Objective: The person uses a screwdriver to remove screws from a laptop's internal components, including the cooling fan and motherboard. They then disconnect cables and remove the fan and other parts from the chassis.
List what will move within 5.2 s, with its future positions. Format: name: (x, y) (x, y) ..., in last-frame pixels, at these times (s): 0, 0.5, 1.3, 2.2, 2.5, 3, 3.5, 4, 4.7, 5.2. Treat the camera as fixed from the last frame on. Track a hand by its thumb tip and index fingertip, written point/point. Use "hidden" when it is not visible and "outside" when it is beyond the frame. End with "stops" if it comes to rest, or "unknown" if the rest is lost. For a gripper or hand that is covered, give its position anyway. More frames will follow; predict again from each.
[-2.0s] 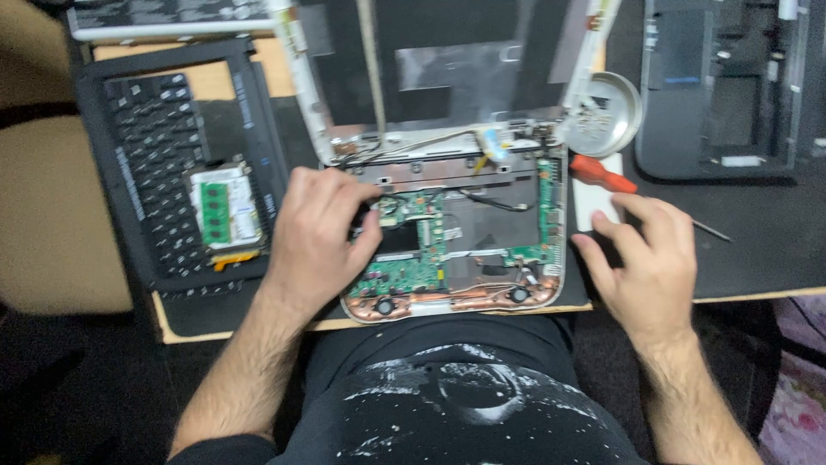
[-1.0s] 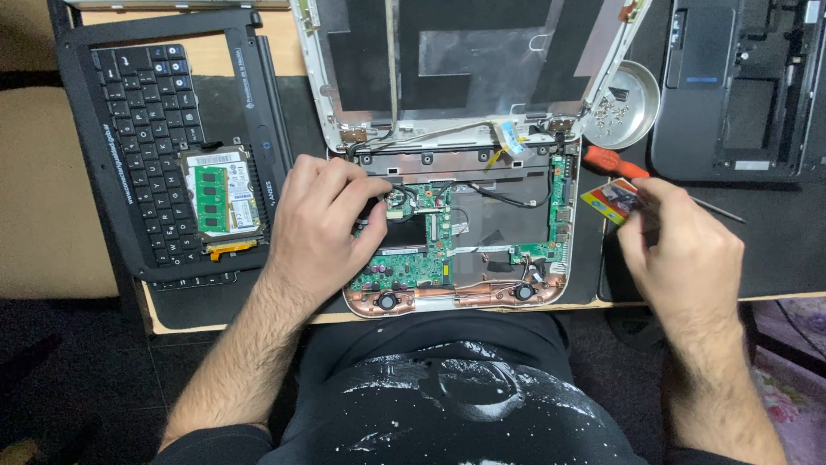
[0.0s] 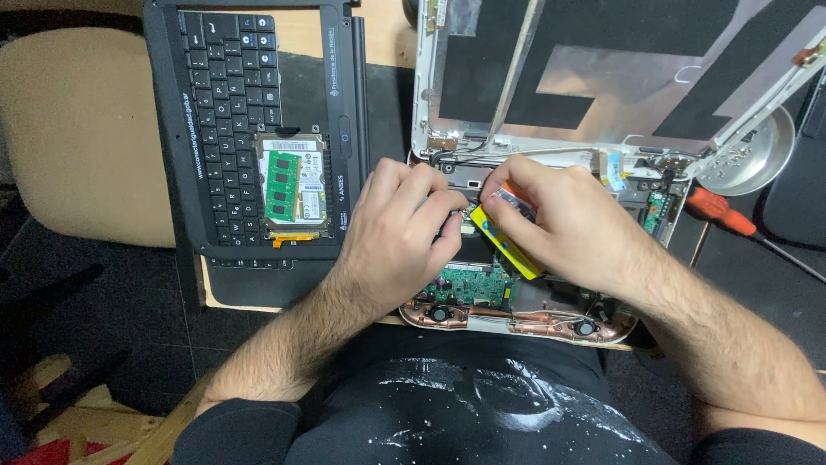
yellow and red plastic card with white back: (508, 232) (505, 233) (567, 270) (571, 280) stops
left hand: (457, 207)/(458, 200) (455, 208)/(457, 200) (470, 194)/(456, 202) (465, 195)/(458, 213) (437, 230)/(429, 206) (447, 220)/(426, 211) (451, 238)/(420, 190) (466, 239)/(418, 196) (458, 235)/(425, 199) (453, 235)/(422, 200)
right hand: (488, 202)/(491, 205) (486, 197)/(490, 202) (549, 258)/(548, 245) (549, 267)/(545, 263) (555, 270)/(549, 262) (552, 261)/(549, 256) (549, 264)/(544, 259) (548, 258)/(535, 256) stops

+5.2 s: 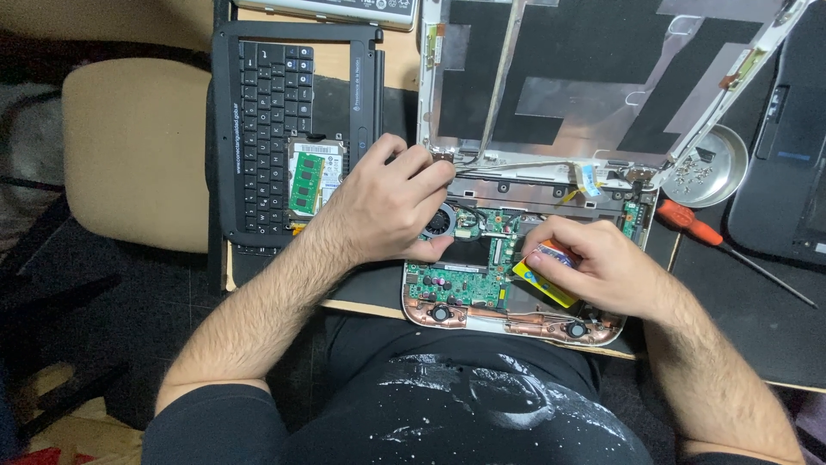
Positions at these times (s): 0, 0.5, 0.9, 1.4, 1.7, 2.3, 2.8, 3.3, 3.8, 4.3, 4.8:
yellow and red plastic card with white back: (550, 271) (548, 271) (548, 273) (671, 289) (679, 286) stops
orange-handled screwdriver: (723, 243) (723, 243) (723, 243) (723, 243) (721, 243) (817, 267) (508, 206) (488, 237) (471, 260) (460, 243) (460, 249)
left hand: (449, 231)/(423, 199) (442, 233)/(434, 192) (443, 235)/(432, 196) (413, 239)/(418, 193) (409, 234)/(415, 198) (410, 227)/(418, 204) (421, 247)/(412, 216) (418, 244)/(412, 214) (414, 242)/(410, 217) (410, 241)/(406, 222) (397, 261)/(426, 212)
right hand: (530, 253)/(519, 251) (528, 254)/(519, 251) (529, 255)/(520, 253) (683, 266)/(703, 254) (746, 269)/(753, 262) (801, 294)/(804, 291) (476, 231)/(475, 223) (453, 235)/(453, 228) (430, 246)/(446, 239) (436, 245)/(416, 214) (447, 242)/(436, 241)

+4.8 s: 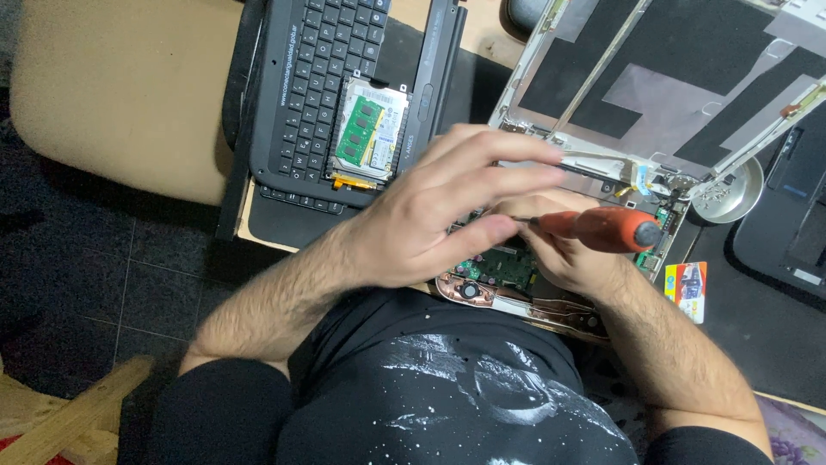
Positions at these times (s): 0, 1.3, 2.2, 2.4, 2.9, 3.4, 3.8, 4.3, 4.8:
orange-handled screwdriver: (549, 223) (535, 256) (526, 242) (525, 250) (750, 216) (722, 211) (713, 208) (719, 203) (713, 201)
left hand: (515, 222)/(556, 175) (525, 258)/(560, 242) (524, 242)/(527, 243) (542, 262)/(508, 237) (480, 211)/(484, 170) (490, 209)/(490, 171) (484, 207)/(493, 168) (472, 200)/(499, 178) (483, 188)/(486, 179)
right hand: (515, 219)/(500, 216) (499, 248)/(498, 227) (494, 236)/(511, 234) (485, 244)/(495, 239) (608, 222)/(581, 222) (598, 223)/(572, 226) (597, 222)/(572, 225) (593, 216)/(565, 220) (594, 216)/(566, 222)

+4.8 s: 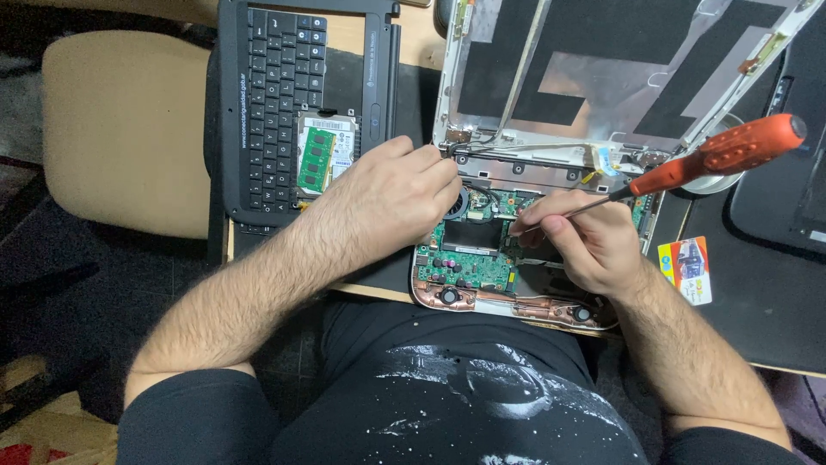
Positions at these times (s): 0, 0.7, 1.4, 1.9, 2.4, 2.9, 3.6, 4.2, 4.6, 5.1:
orange-handled screwdriver: (635, 189) (537, 249) (520, 249) (523, 264) (504, 258) (464, 279) (498, 275) (501, 274) (495, 274) (450, 287)
left hand: (443, 197)/(444, 187) (433, 218)/(444, 186) (432, 217)/(441, 191) (428, 217)/(437, 191) (433, 215)/(438, 192) stops
right hand: (546, 212)/(523, 221) (469, 231)/(468, 227) (454, 234)/(471, 241) (462, 248)/(468, 237) (457, 247)/(484, 235) (464, 293)/(518, 247) (536, 310)/(596, 306) (527, 303)/(566, 315) (515, 299)/(540, 330) (449, 314)/(471, 301)

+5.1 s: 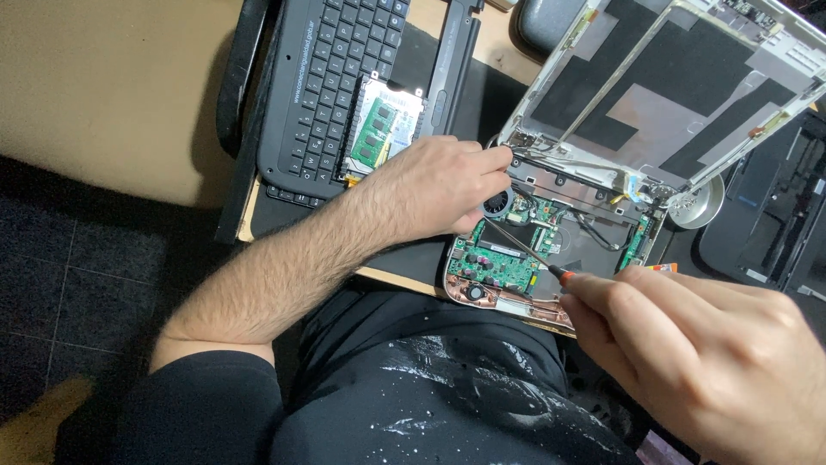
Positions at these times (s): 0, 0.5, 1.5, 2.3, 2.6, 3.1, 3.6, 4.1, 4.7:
orange-handled screwdriver: (567, 278) (563, 271) (566, 286) (647, 310) (629, 308) (608, 283) (597, 277) (591, 276) (574, 278)
left hand: (474, 210)/(484, 189) (473, 210)/(482, 190) (471, 216)/(486, 188) (476, 209)/(502, 183) (477, 217)/(495, 186) (483, 205)/(502, 185) (477, 211)/(498, 187) stops
right hand: (568, 303)/(589, 292) (595, 322)/(554, 260) (567, 320)/(559, 301) (652, 343)/(658, 333) (637, 346)/(639, 321) (610, 294)/(638, 323) (591, 302)/(631, 306) (580, 299)/(624, 305) (564, 303)/(600, 292)

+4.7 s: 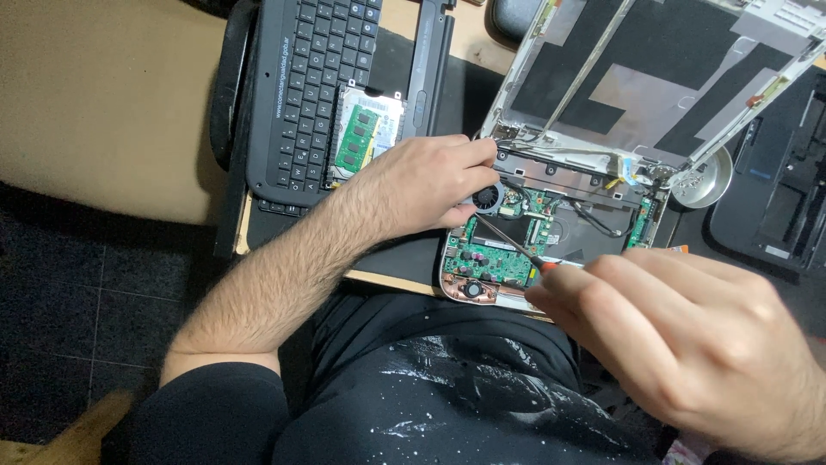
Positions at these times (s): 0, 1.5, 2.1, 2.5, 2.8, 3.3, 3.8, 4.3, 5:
orange-handled screwdriver: (546, 269) (518, 266) (674, 296) (650, 312) (641, 306) (647, 299) (648, 297) (687, 290) (694, 268)
left hand: (467, 212)/(479, 184) (466, 210)/(478, 183) (474, 206)/(495, 184) (487, 178)/(486, 191) (488, 185)/(490, 196) (487, 192)/(492, 192) (483, 193)/(490, 192) (471, 198)/(506, 176) (468, 186)/(494, 172)
right hand: (537, 295)/(572, 281) (527, 301)/(521, 278) (673, 320)/(701, 307) (641, 317)/(667, 316) (627, 312)/(648, 310) (636, 305)/(656, 307) (637, 302)/(657, 304) (687, 295)/(706, 315) (686, 277)/(696, 283)

